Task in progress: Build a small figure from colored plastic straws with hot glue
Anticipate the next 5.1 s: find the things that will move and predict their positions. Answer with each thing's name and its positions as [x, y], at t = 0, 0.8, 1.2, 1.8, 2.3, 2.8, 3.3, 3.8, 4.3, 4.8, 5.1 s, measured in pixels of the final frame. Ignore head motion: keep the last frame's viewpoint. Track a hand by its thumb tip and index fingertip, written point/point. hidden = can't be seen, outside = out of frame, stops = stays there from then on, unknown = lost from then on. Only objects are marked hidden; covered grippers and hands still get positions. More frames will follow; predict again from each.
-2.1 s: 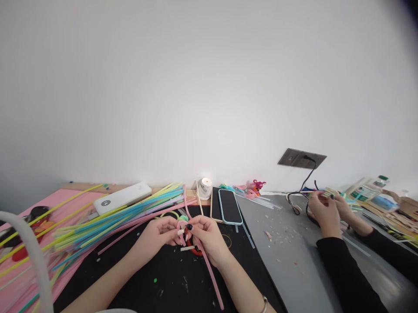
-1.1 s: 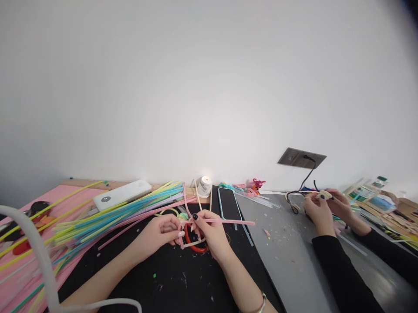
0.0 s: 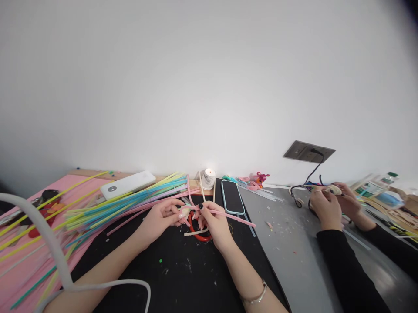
left hand: [187, 214]/[186, 207] [190, 223]/[186, 214] [189, 225]/[188, 220] [186, 214]/[184, 221] [177, 208]/[176, 215] [177, 202]/[180, 205] [176, 199]/[181, 202] [178, 202]/[176, 206] [176, 201]/[172, 207] [178, 203]/[176, 205] [177, 202]/[177, 201]
right hand: [201, 205]/[198, 213] [192, 216]/[191, 214] [193, 213]/[193, 213] [199, 207]/[199, 210] [203, 203]/[205, 211] [195, 210]/[198, 217] [196, 211]/[198, 217] [197, 208]/[200, 215] [190, 218]/[194, 225] [194, 214]/[199, 220] [191, 216]/[195, 222]

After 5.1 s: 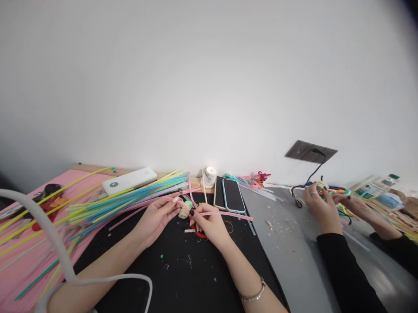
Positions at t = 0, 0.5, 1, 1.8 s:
left hand: [178, 199]/[179, 198] [175, 201]/[177, 193] [180, 201]/[182, 200] [171, 192]/[169, 194]
right hand: [192, 213]/[196, 219] [191, 213]/[191, 215] [214, 196]/[208, 195] [206, 200]/[209, 209]

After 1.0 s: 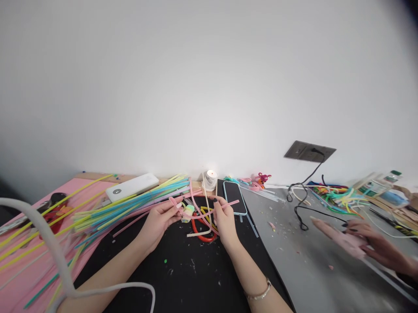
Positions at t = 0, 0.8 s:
left hand: [182, 205]/[184, 204] [173, 197]/[171, 198]
right hand: [215, 199]/[209, 198] [208, 203]/[210, 212]

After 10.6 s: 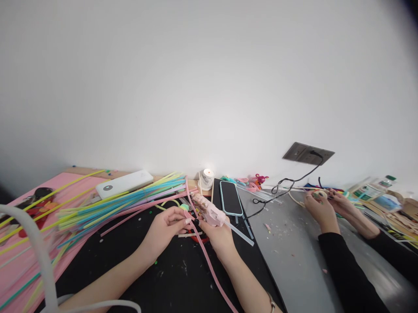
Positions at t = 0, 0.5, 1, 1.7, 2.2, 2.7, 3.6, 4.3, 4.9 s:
pink hot glue gun: [211, 211] [215, 210] [214, 210] [213, 210] [246, 217] [257, 223] [259, 227] stops
left hand: [192, 218]/[187, 218] [193, 222]/[191, 223] [194, 222]/[192, 222] [191, 222]/[188, 223] [185, 214]/[186, 207] [186, 215]/[188, 206] [185, 214]/[188, 212] [182, 211]/[186, 211] [183, 222]/[189, 216]

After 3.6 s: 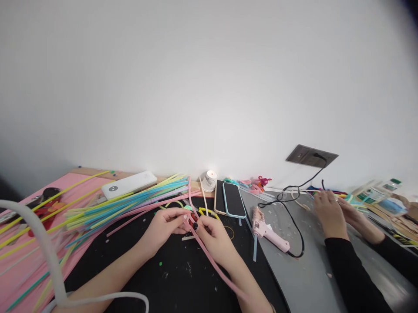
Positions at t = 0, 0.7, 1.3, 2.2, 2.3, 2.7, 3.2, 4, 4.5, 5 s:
left hand: [190, 215]/[192, 214] [187, 213]/[190, 212] [188, 223]/[193, 217] [189, 225]/[189, 228] [191, 224]/[190, 225] [191, 215]/[192, 225] [190, 216]/[190, 222] [192, 217]/[193, 224] [193, 218]/[191, 224] [189, 217]/[190, 213]
right hand: [197, 225]/[205, 236] [192, 231]/[192, 225] [199, 222]/[203, 230] [201, 223]/[206, 227] [200, 223]/[206, 227] [192, 226]/[196, 232] [190, 226]/[195, 235] [190, 224]/[194, 234] [192, 222]/[197, 232] [194, 225]/[197, 236]

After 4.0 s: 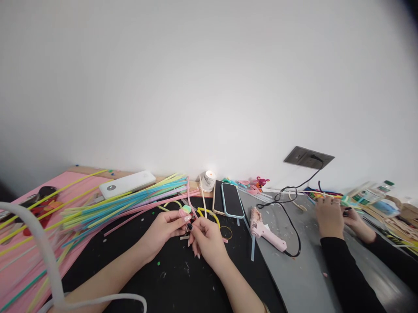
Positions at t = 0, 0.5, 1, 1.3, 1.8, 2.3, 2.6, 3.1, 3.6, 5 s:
left hand: [192, 217]/[192, 224] [192, 218]/[190, 224] [188, 217]/[189, 213] [189, 216]/[189, 214] [186, 218]/[180, 231] [187, 214]/[186, 222] [190, 217]/[191, 223] [189, 222]/[193, 221] [188, 222]/[193, 221] [183, 219]/[187, 225]
right hand: [189, 224]/[193, 234] [191, 222]/[195, 232] [193, 225]/[195, 236] [196, 226]/[197, 238] [199, 222]/[205, 232] [203, 220]/[205, 230] [199, 223]/[197, 230] [198, 223]/[199, 233] [204, 227]/[203, 236] [202, 228]/[202, 234]

